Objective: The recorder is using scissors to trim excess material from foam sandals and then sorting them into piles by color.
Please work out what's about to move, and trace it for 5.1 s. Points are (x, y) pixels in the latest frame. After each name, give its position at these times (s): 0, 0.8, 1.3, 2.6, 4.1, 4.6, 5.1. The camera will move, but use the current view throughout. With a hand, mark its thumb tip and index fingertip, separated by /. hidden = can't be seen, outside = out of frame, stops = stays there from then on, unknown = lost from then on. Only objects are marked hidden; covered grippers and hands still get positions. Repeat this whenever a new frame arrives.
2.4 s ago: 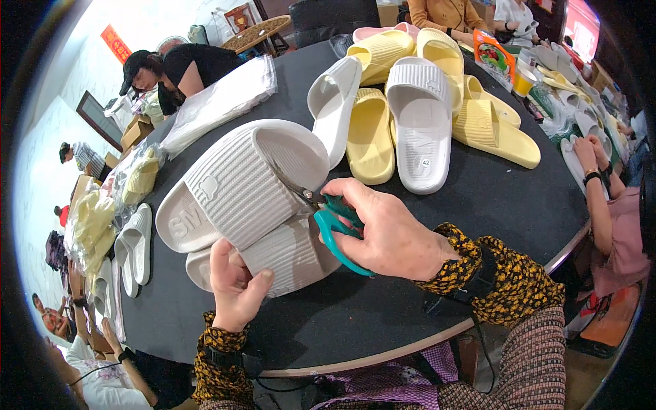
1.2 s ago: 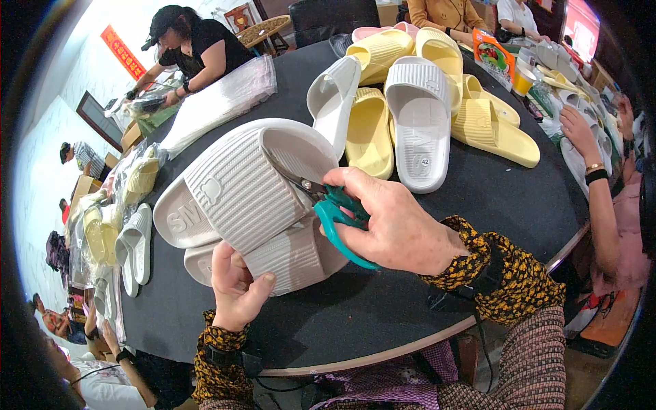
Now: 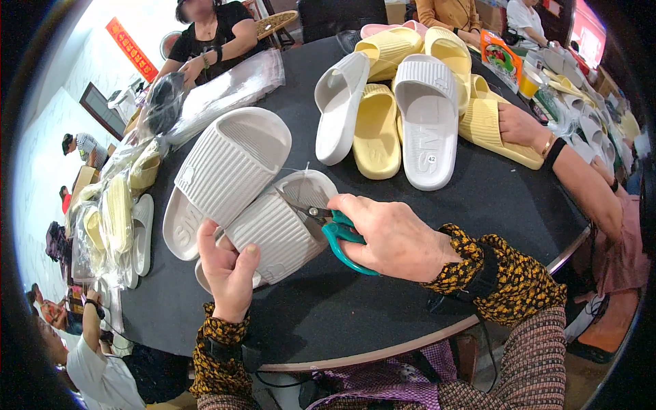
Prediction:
teal-handled scissors: (330, 222) (349, 216) (385, 199) (377, 209) (411, 160) (414, 129) (401, 135)
pair of white foam sandals: (246, 200) (245, 245) (254, 241) (293, 221) (491, 125) (484, 123) (482, 125)
left hand: (248, 245)/(215, 210) (273, 221)/(276, 203) (263, 221)/(267, 205) (245, 214)/(251, 202) (422, 112)/(416, 118) (413, 105)/(413, 98) (324, 103)/(323, 85)
right hand: (340, 240)/(341, 210) (346, 236)/(341, 200) (377, 214)/(371, 194) (369, 221)/(362, 196) (406, 159)/(398, 122) (416, 140)/(406, 126) (397, 144)/(389, 123)

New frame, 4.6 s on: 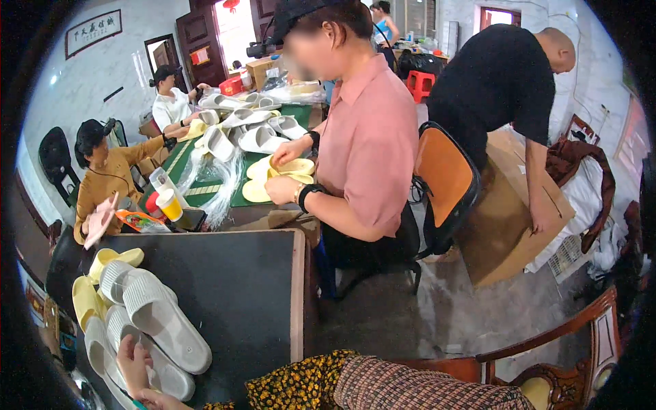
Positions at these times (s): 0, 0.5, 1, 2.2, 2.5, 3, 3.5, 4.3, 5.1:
teal-handled scissors: (137, 404) outside hidden (162, 397) (163, 399) (164, 399) (165, 402) outside outside
left hand: (137, 344)/(134, 336) (119, 399)/(107, 387) (160, 370)/(160, 357) unknown
right hand: outside/(136, 403) outside outside/(132, 406) (157, 399)/(153, 394) (159, 403)/(155, 397) (162, 403)/(158, 396) (163, 408)/(160, 398) outside outside

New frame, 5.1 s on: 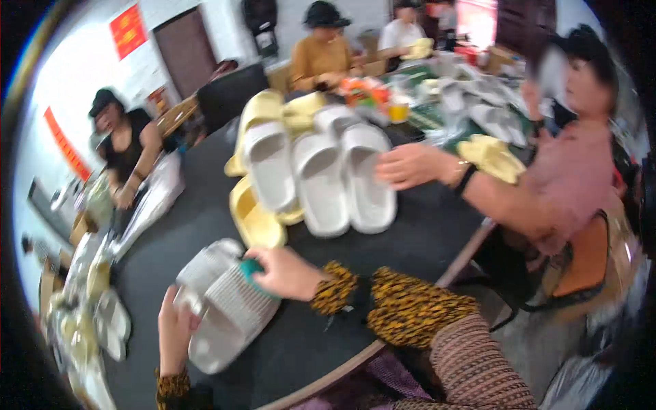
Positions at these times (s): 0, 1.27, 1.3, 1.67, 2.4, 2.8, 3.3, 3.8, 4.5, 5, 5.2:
teal-handled scissors: (249, 269) (253, 286) (255, 285) (260, 297) (258, 294) (261, 292) (259, 288) (256, 282) (249, 279) (255, 272) (256, 269)
pair of white foam sandals: (226, 302) (181, 290) (179, 290) (155, 295) (167, 287) (170, 288) (175, 285) (178, 283) (179, 280) (177, 282) (170, 289)
left hand: (186, 305)/(178, 288) (179, 303)/(170, 282) (178, 303)/(169, 283) (173, 300)/(161, 278) (191, 307)/(171, 277) (194, 307)/(173, 277) (199, 308)/(177, 279) (204, 315)/(183, 279) (211, 323)/(187, 282) (222, 324)/(200, 286) (223, 323)/(203, 285)
right hand: (255, 272)/(249, 257) (246, 301)/(246, 271) (246, 302)/(246, 271) (257, 315)/(254, 284) (260, 306)/(257, 282) (262, 303)/(258, 280) (261, 299)/(258, 276) (257, 297)/(255, 270) (252, 293)/(248, 264) (254, 283)/(249, 255) (255, 286)/(250, 255)

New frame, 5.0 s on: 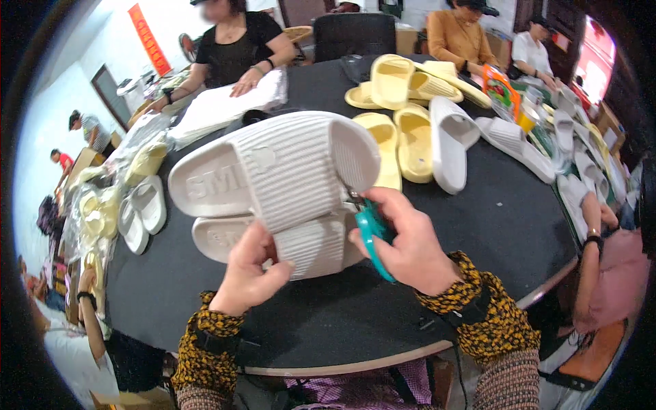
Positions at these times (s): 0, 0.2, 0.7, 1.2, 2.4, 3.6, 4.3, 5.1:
teal-handled scissors: (366, 218) (370, 215) (383, 212) (386, 209) (368, 222) (365, 228) (371, 220) (386, 208)
pair of white foam sandals: (279, 197) (283, 199) (291, 199) (288, 218) (302, 244) (303, 245) (310, 237) (283, 218)
left hand: (290, 263)/(282, 210) (292, 263)/(286, 210) (299, 264)/(296, 207) (292, 254)/(284, 198) (302, 259)/(304, 225) (305, 253)/(308, 227) (311, 253)/(316, 229) (286, 216)/(278, 189)
right hand: (359, 231)/(367, 196) (360, 234)/(369, 196) (365, 233)/(375, 191) (367, 228)/(377, 194) (355, 239)/(361, 207) (355, 246)/(360, 220) (363, 238)/(365, 209) (376, 224)/(376, 191)

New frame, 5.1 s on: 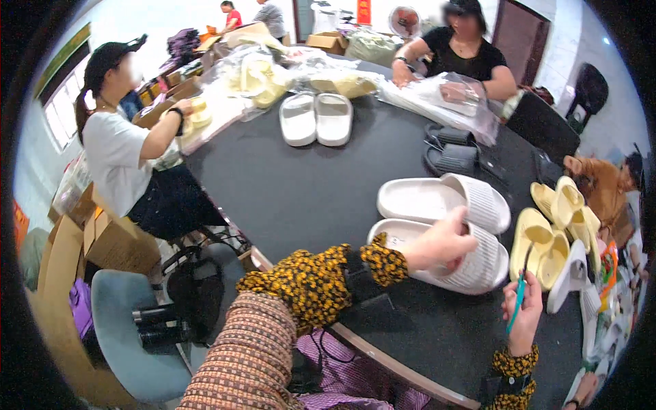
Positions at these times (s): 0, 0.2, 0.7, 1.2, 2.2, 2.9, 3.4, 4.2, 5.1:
teal-handled scissors: (520, 287) (515, 290) (489, 292) (494, 284) (564, 297) (525, 284) (524, 289) (521, 287) (541, 277)
pair of white foam sandals: (441, 232) (439, 229) (448, 228) (449, 232) (545, 256) (552, 290) (552, 290) hidden hidden
black foam sandal: (461, 166) (461, 166) (461, 166) (461, 166) (461, 166) (461, 166) (461, 166) (467, 200) (454, 311)
left hand: (472, 240)/(473, 215) (470, 239)/(471, 219) (458, 238)/(465, 208) (453, 236)/(456, 204) (571, 259)/(571, 240) (516, 265)/(525, 240) (511, 271)/(521, 250) (461, 214)/(459, 205) (454, 273)/(465, 262)
right hand: (508, 292)/(521, 271) (503, 293)/(517, 272) (485, 296)/(495, 282) (489, 288)/(502, 276) (549, 304)/(575, 278) (515, 289)/(529, 272) (515, 293)/(526, 276) (511, 294)/(519, 278) (532, 288)/(545, 261)

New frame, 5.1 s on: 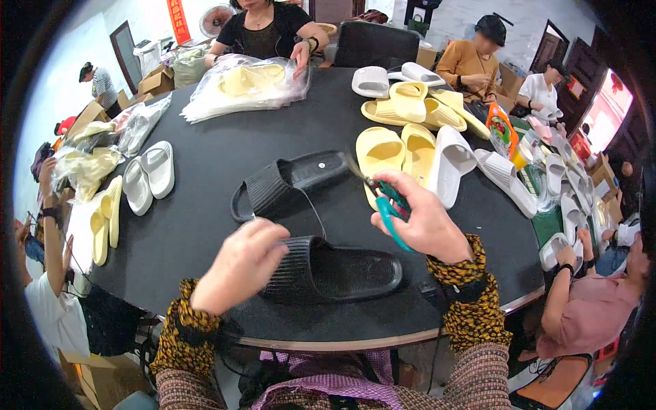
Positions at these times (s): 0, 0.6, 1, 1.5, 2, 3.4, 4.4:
teal-handled scissors: (381, 197) (357, 210) (357, 212) (355, 208) (359, 214) (380, 210) (392, 207)
black foam sandal: (288, 182) (298, 175) (299, 173) (300, 174) (299, 173) (283, 209) (283, 209)
thin plastic tie: (316, 213) (316, 213) (320, 215) (321, 213) (321, 196) (312, 203) hidden
left hand: (282, 249)/(284, 234) (301, 205)/(305, 199) (309, 195)/(308, 194) (306, 190)/(304, 196) (306, 190)/(303, 196) (321, 137)/(333, 145) (146, 337)/(149, 334)
right hand: (377, 213)/(378, 179) (370, 224)/(363, 194) (368, 223)/(358, 196) (369, 217)/(358, 191) (367, 224)/(366, 210) (387, 221)/(384, 198) (390, 217)/(384, 193)

